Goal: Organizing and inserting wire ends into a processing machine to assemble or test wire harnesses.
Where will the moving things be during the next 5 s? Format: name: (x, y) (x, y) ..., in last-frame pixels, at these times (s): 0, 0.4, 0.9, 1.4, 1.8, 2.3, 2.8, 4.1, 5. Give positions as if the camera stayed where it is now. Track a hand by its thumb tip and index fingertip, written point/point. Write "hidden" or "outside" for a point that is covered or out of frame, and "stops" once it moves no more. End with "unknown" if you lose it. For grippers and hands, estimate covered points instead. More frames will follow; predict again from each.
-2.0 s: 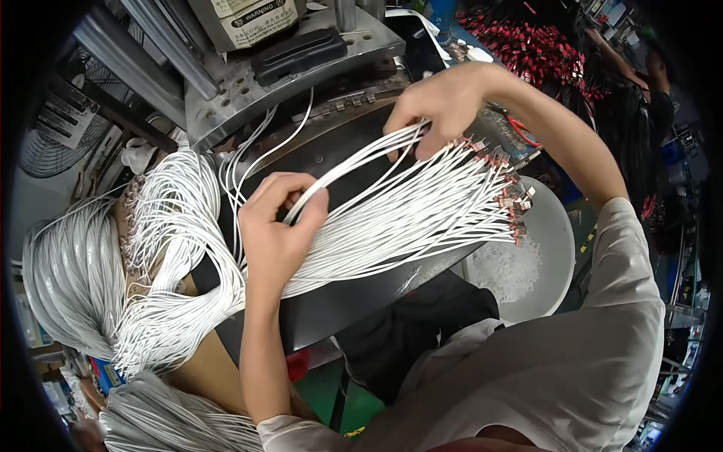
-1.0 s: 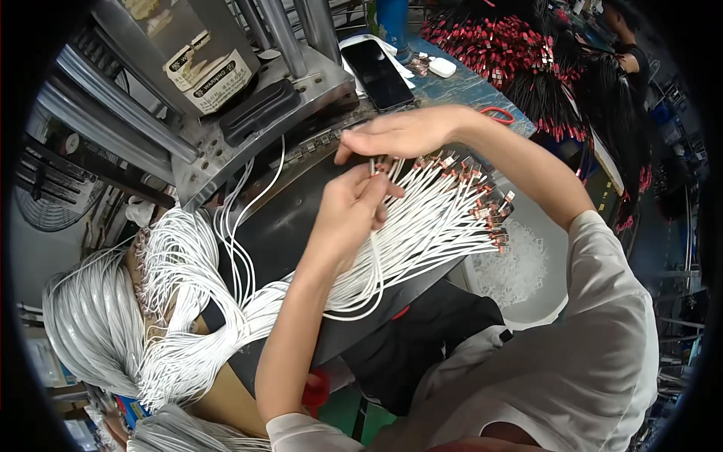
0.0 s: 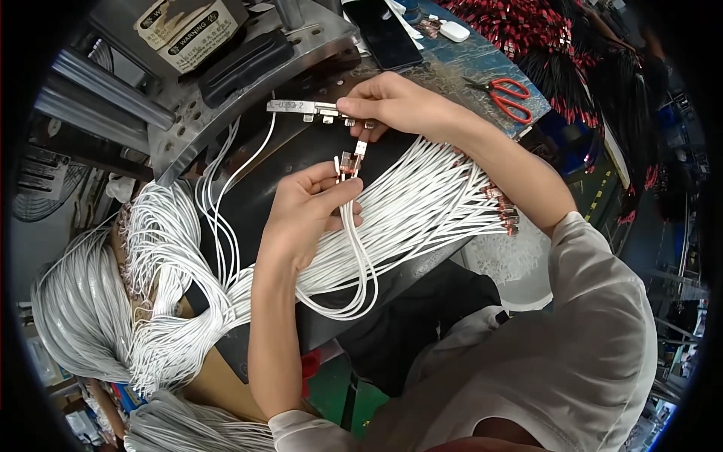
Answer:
metal connector jig bar: (324, 110) (316, 122) (316, 127) (326, 138) (332, 138) (334, 144) (346, 136) (308, 143) (260, 93)
bunch of four white cables: (212, 203) (212, 203) (212, 203) (212, 203) (212, 203) (212, 203) (219, 166) hidden hidden
bunch of four white cables: (364, 262) (368, 261) (369, 252) (374, 251) (379, 246) (388, 224) (388, 216) (358, 189) (282, 187)
left hand: (360, 181)/(361, 177) (358, 174)/(360, 172) (344, 161)/(343, 166) (347, 169)/(348, 166) (348, 172)/(350, 164) (303, 162)/(290, 156) (278, 98)/(268, 102) (390, 187)/(364, 188) (287, 111)/(258, 110)
right hand: (337, 105)/(348, 125) (334, 121)/(346, 143) (339, 132)/(338, 139) (352, 158)/(341, 142) (358, 154)/(346, 135) (345, 123)/(324, 102) (275, 48)/(269, 36) (342, 114)/(333, 114) (281, 71)/(268, 52)

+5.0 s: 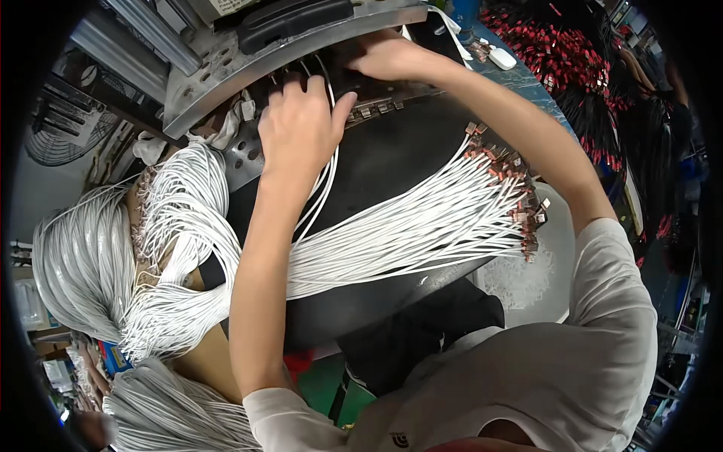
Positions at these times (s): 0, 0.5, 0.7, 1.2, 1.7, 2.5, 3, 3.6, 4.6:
metal connector jig bar: (313, 80) (295, 58) (295, 58) hidden hidden hidden hidden hidden hidden
bunch of four white cables: (322, 175) (277, 156) stops
bunch of four white cables: hidden hidden hidden hidden hidden hidden (364, 217) (410, 174) (396, 250)
left hand: (343, 102)/(313, 96) (329, 354)/(345, 339) (323, 339)/(325, 326) (324, 337)/(319, 327) (359, 189)/(354, 169) (338, 236)/(330, 216) (317, 221)/(312, 211) (371, 189)/(384, 198) (399, 176)/(396, 170)
right hand: (341, 63)/(330, 42) (492, 286)/(472, 282) (501, 261)/(475, 257) (486, 259)/(455, 264) outside outside (307, 405)/(297, 384) (478, 99)/(465, 113) (388, 123)/(390, 138)

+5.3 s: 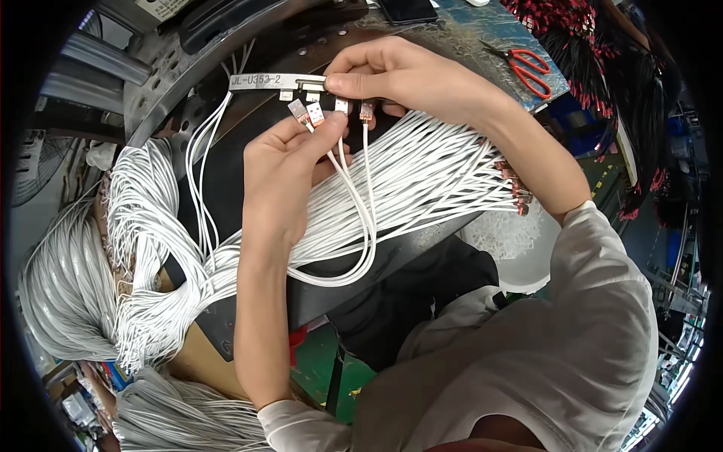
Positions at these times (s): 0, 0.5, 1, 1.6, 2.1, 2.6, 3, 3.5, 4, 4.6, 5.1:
metal connector jig bar: (303, 82) (314, 100) (323, 107) (331, 98) (348, 90) (348, 90) (348, 90) (303, 80) hidden hidden hidden
bunch of four white cables: (197, 158) (197, 158) (197, 158) (197, 158) (202, 134) (136, 208) hidden hidden hidden hidden hidden
bunch of four white cables: (366, 220) (372, 223) (377, 224) (390, 186) (390, 179) (390, 179) (390, 179) (355, 124) (267, 150) (264, 158) (266, 142)
clear plastic molding runner: hidden hidden hidden hidden hidden (320, 48) (442, 79) hidden hidden hidden hidden
left hand: (340, 117)/(340, 123) (335, 118)/(344, 125) (348, 123)/(354, 146) (299, 128)/(282, 138) (270, 48)/(261, 49) (99, 234)/(96, 228) (269, 205)/(241, 184) (402, 143)/(365, 136) (272, 56)/(257, 67) (274, 69)/(241, 62) (316, 347)/(340, 320)
right hand: (329, 88)/(328, 95) (346, 125)/(334, 109) (353, 127)/(335, 103) (343, 75)/(331, 63) outside (363, 28)/(362, 18) (409, 71)/(398, 64) (345, 52)/(329, 52) outside (335, 156)/(289, 111) (470, 235)/(431, 240)

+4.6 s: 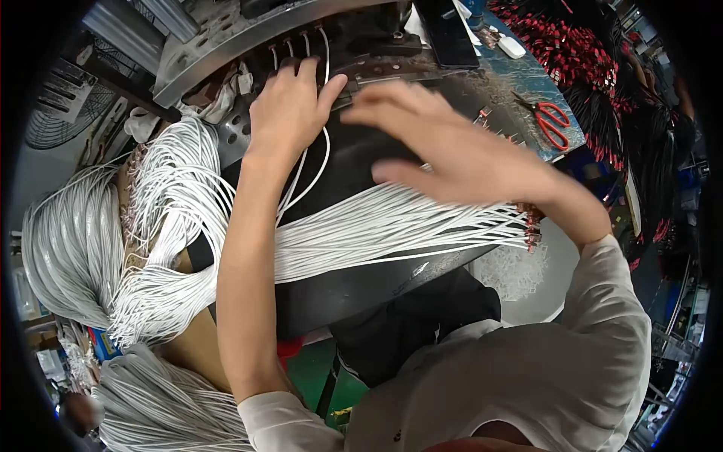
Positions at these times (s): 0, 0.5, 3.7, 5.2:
bunch of four white cables: (305, 164) (258, 135) stops
left hand: (338, 84)/(308, 69) (323, 350)/(348, 330) (359, 154)/(376, 132) (470, 155)/(471, 163)
right hand: (387, 172)/(356, 123) (482, 267)/(446, 267) unknown

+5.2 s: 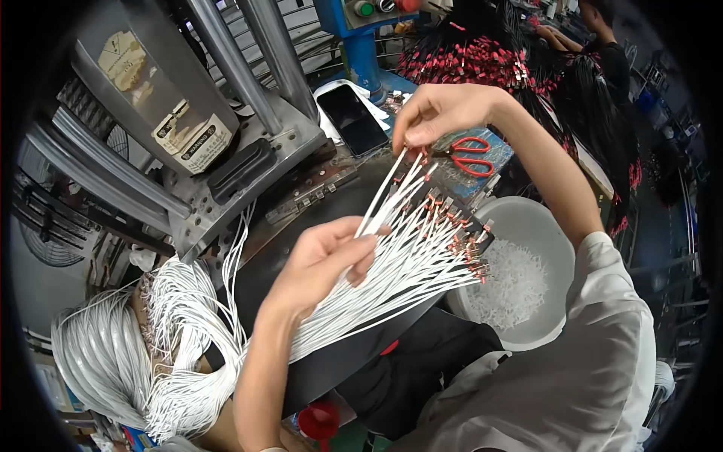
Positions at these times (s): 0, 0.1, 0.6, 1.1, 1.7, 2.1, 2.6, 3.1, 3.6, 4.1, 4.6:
metal connector jig bar: (316, 192) (316, 192) (305, 207) (298, 216) (300, 232) (306, 216) (315, 238) (323, 215) (323, 215) (323, 215) (310, 230)
bunch of four white cables: (232, 266) (232, 266) (232, 266) (232, 266) (232, 266) (232, 266) (232, 266) (223, 267) (230, 283) hidden hidden
bunch of four white cables: (371, 226) (385, 243) (355, 330) (363, 326) (362, 319) (359, 318) (361, 317) (360, 285) (360, 285) (360, 285) (368, 313)
left hand: (374, 239)/(382, 243) (399, 215)/(409, 218) (330, 257)/(332, 251) (337, 255)/(333, 257) (331, 251)/(328, 257) (325, 255)/(328, 251) (321, 255)/(331, 254) (269, 223)/(260, 209) (274, 230)/(272, 231) (275, 304)/(258, 290) (386, 253)/(351, 249)
right hand: (397, 133)/(396, 157) (371, 132)/(367, 164) (318, 214)/(318, 186) (310, 214)/(315, 226) (314, 228)/(315, 229) (330, 233)/(323, 221) (342, 249)/(327, 232) (287, 169)/(278, 157) (292, 153)/(286, 144) (319, 190)/(318, 183) (341, 205)/(332, 200)

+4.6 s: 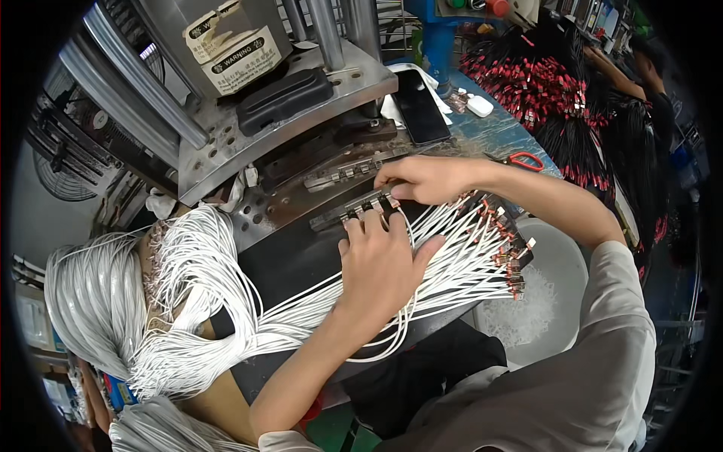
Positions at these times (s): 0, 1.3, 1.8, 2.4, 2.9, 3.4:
bunch of four white cables: (401, 305) (334, 229) stops
left hand: (437, 249)/(400, 236) (359, 419)/(380, 393) (327, 389)/(333, 379) (351, 395)/(354, 384) (332, 400)/(331, 389) (330, 391)/(322, 380)
right hand: (396, 189)/(386, 182) (490, 386)/(463, 388) (468, 335)/(452, 337) (321, 159)/(315, 118) (480, 396)/(452, 394) (491, 308)/(469, 299)

